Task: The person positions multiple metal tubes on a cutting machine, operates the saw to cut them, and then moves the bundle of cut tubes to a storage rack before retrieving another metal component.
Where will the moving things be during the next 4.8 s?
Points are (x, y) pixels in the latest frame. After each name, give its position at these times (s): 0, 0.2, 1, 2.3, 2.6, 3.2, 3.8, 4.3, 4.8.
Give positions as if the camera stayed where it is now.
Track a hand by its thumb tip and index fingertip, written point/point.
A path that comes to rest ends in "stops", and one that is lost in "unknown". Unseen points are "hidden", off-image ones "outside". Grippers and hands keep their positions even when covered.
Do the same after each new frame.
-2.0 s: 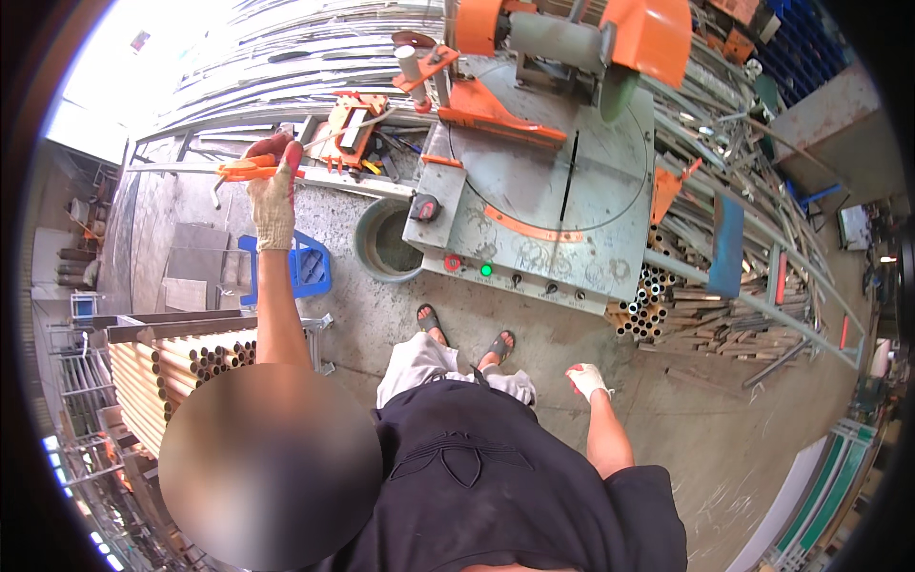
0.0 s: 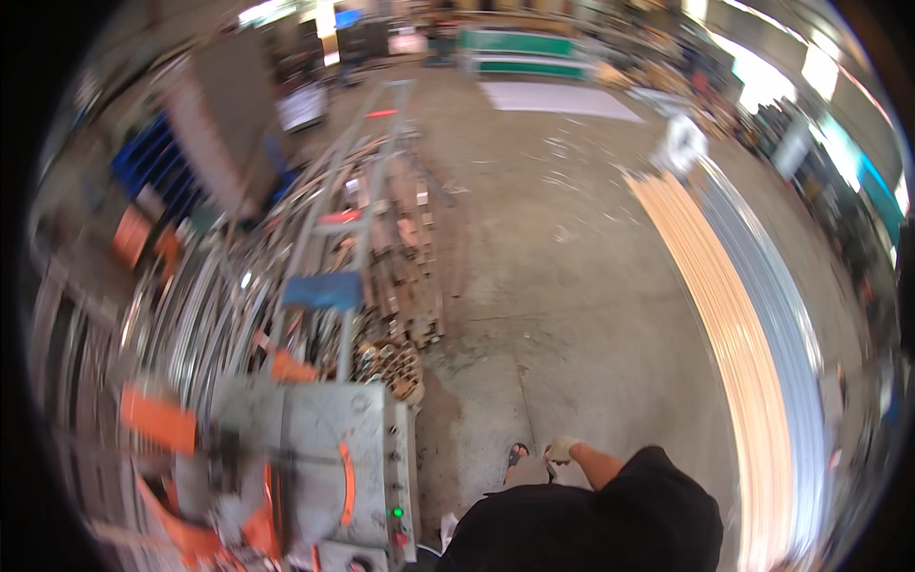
left hand: outside/(267, 569) (391, 447)/(392, 446) (573, 425)/(577, 414) unknown
right hand: (545, 457)/(551, 461) (566, 440)/(569, 448) (446, 563)/(443, 558) outside outside outside outside outside outside

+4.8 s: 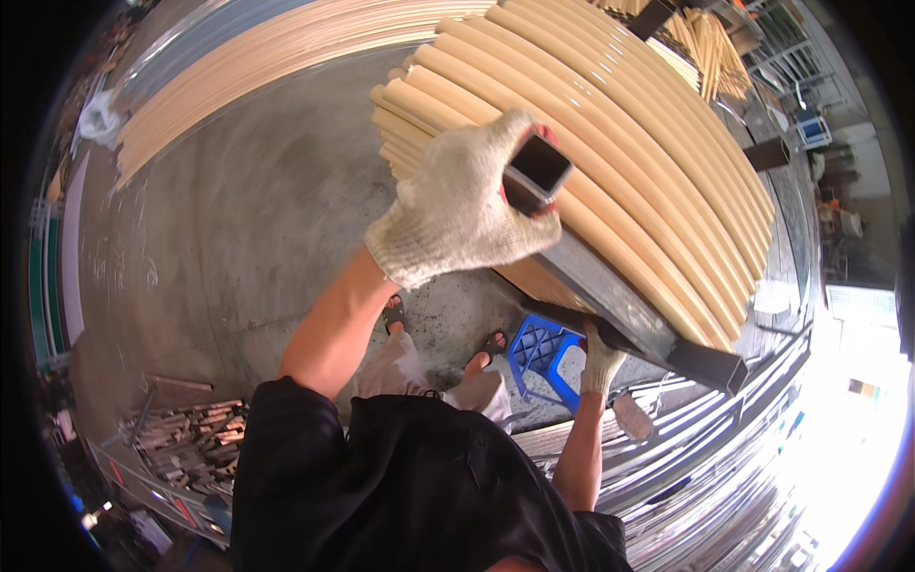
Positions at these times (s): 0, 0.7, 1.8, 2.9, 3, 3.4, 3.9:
steel cart loaded with beige tubes: (586, 186) (620, 184) (527, 117) (323, 82) (318, 78) (272, 99) (231, 89)
left hand: (543, 203)/(546, 153) (607, 202)/(599, 161) (412, 53)/(397, 38) (154, 129)/(147, 120) (146, 146)/(137, 144) (259, 254)/(244, 251) (213, 228)/(208, 214)
right hand: (592, 324)/(608, 318) (627, 282)/(634, 277) (550, 222)/(559, 218) (449, 192)/(444, 189) (480, 139)/(474, 141) (375, 8)/(362, 17) (312, 17)/(302, 21)

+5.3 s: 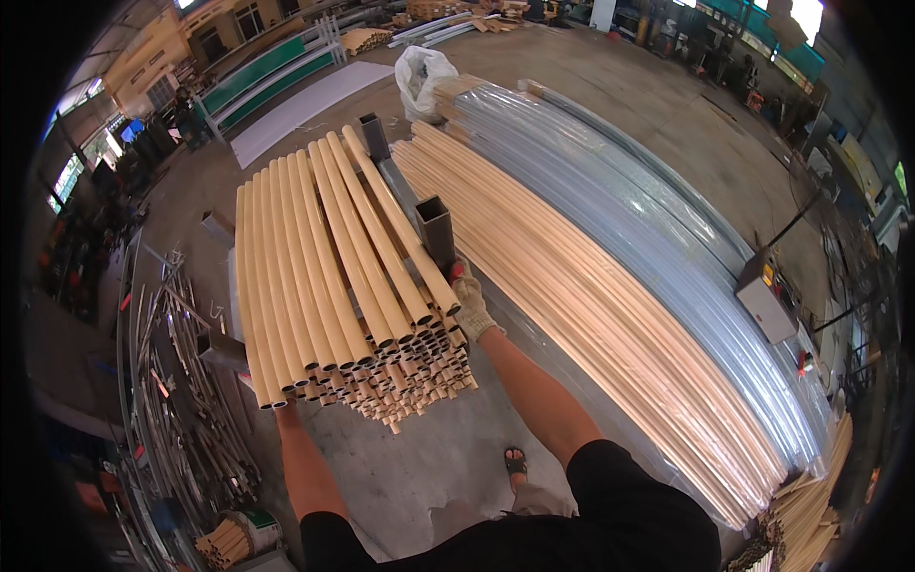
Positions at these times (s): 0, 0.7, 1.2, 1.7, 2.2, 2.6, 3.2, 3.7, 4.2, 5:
steel cart loaded with beige tubes: (343, 272) (365, 167) (327, 137) (311, 107) (328, 81) (326, 75) (340, 61) (357, 53) (370, 56) (384, 47)
left hand: (255, 354)/(256, 344) (298, 214)/(288, 218) (260, 175)/(264, 173) (255, 136)/(257, 136) (276, 102)/(280, 101) (286, 91)/(290, 91) (299, 76)/(304, 76) (319, 65)/(324, 64) (345, 60)/(346, 60) (354, 54)/(358, 53)
right hand: (453, 275)/(450, 256) (452, 160)/(447, 164) (392, 137)/(390, 137) (361, 106)/(365, 103) (363, 88)/(367, 85) (365, 79)/(370, 75) (368, 66)/(372, 63) (390, 58)/(392, 57) (409, 53)/(407, 55) (423, 53)/(424, 57)

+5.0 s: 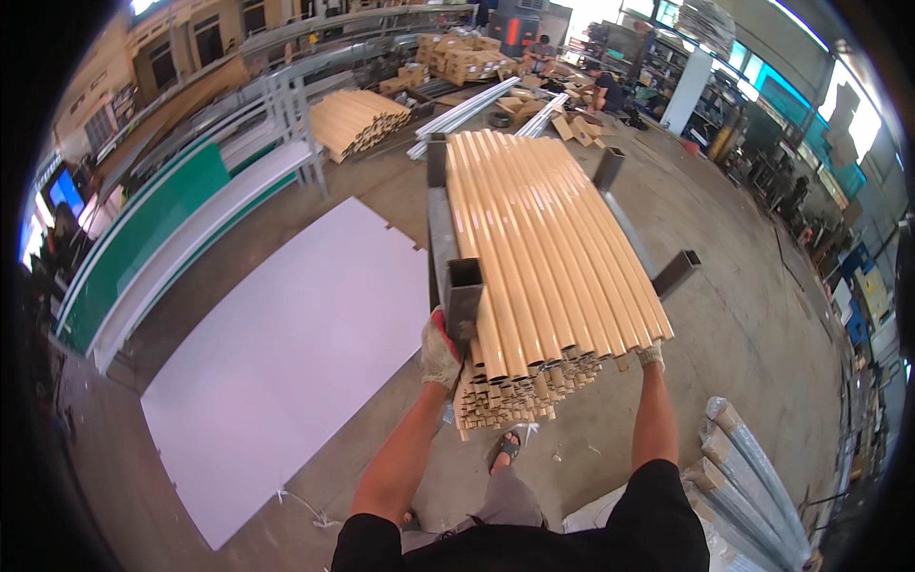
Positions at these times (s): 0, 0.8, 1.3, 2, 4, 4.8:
steel cart loaded with beige tubes: (543, 265) (551, 189) (575, 184) (553, 167) (564, 184) (585, 192)
left hand: (442, 315)/(460, 308) (486, 216)/(481, 205) (490, 212)/(492, 203) (517, 198)/(510, 192) (490, 417)/(496, 421) (388, 344)/(389, 346)
right hand: (656, 320)/(644, 315) (680, 275)/(667, 275) (589, 261)/(611, 265) (604, 210)/(616, 212) (639, 218)/(639, 219) (483, 275)/(485, 276)

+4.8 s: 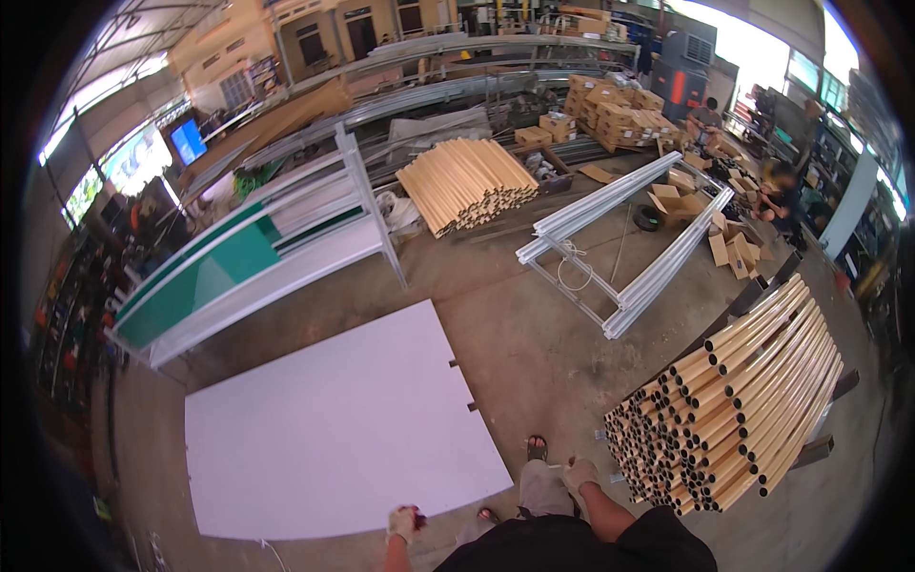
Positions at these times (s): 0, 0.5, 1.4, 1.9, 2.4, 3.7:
left hand: (413, 507)/(415, 507) (440, 468)/(437, 471) (451, 347)/(451, 354) (449, 266)/(449, 273) (446, 272)/(447, 278) (345, 135)/(337, 137)
right hand: (566, 466)/(570, 464) (566, 388)/(570, 391) (589, 336)/(590, 339) (568, 282)/(567, 284) (551, 238)/(552, 239) (442, 171)/(446, 174)

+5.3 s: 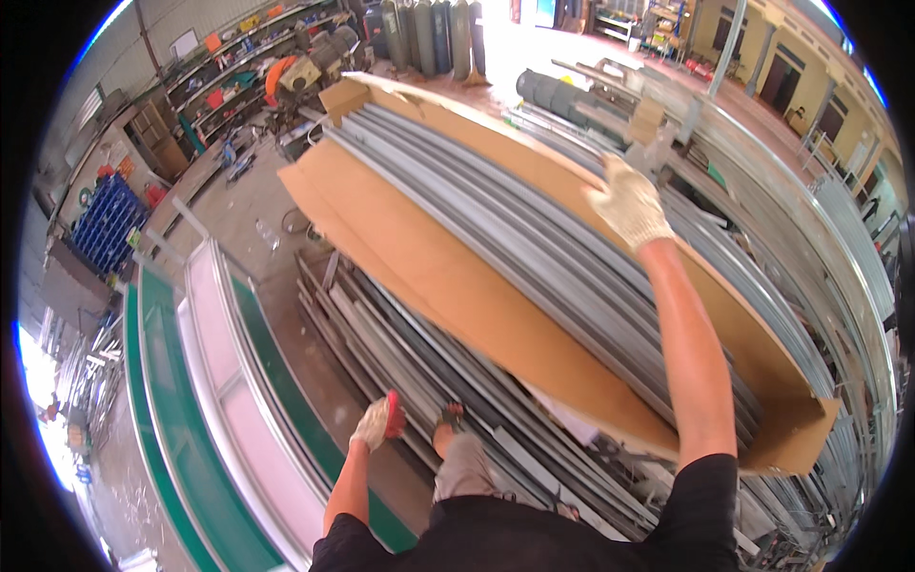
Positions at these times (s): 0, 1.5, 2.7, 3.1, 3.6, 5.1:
long cardboard box of grey strips: (536, 265) (567, 440) (542, 438) (523, 445) stops
dark rectangular metal tray: hidden (553, 279) (553, 279) (553, 279) (553, 279) (507, 313)
left hand: (389, 396)/(400, 410) (309, 332)/(315, 336) (463, 434)/(465, 438) (440, 443)/(439, 443) (468, 372)/(469, 374) (445, 279)/(461, 290)
right hand: (591, 189)/(607, 161) (445, 343)/(446, 340) (489, 479)/(491, 473) (436, 558)/(450, 567) (509, 500)/(503, 501) (500, 408)/(487, 404)

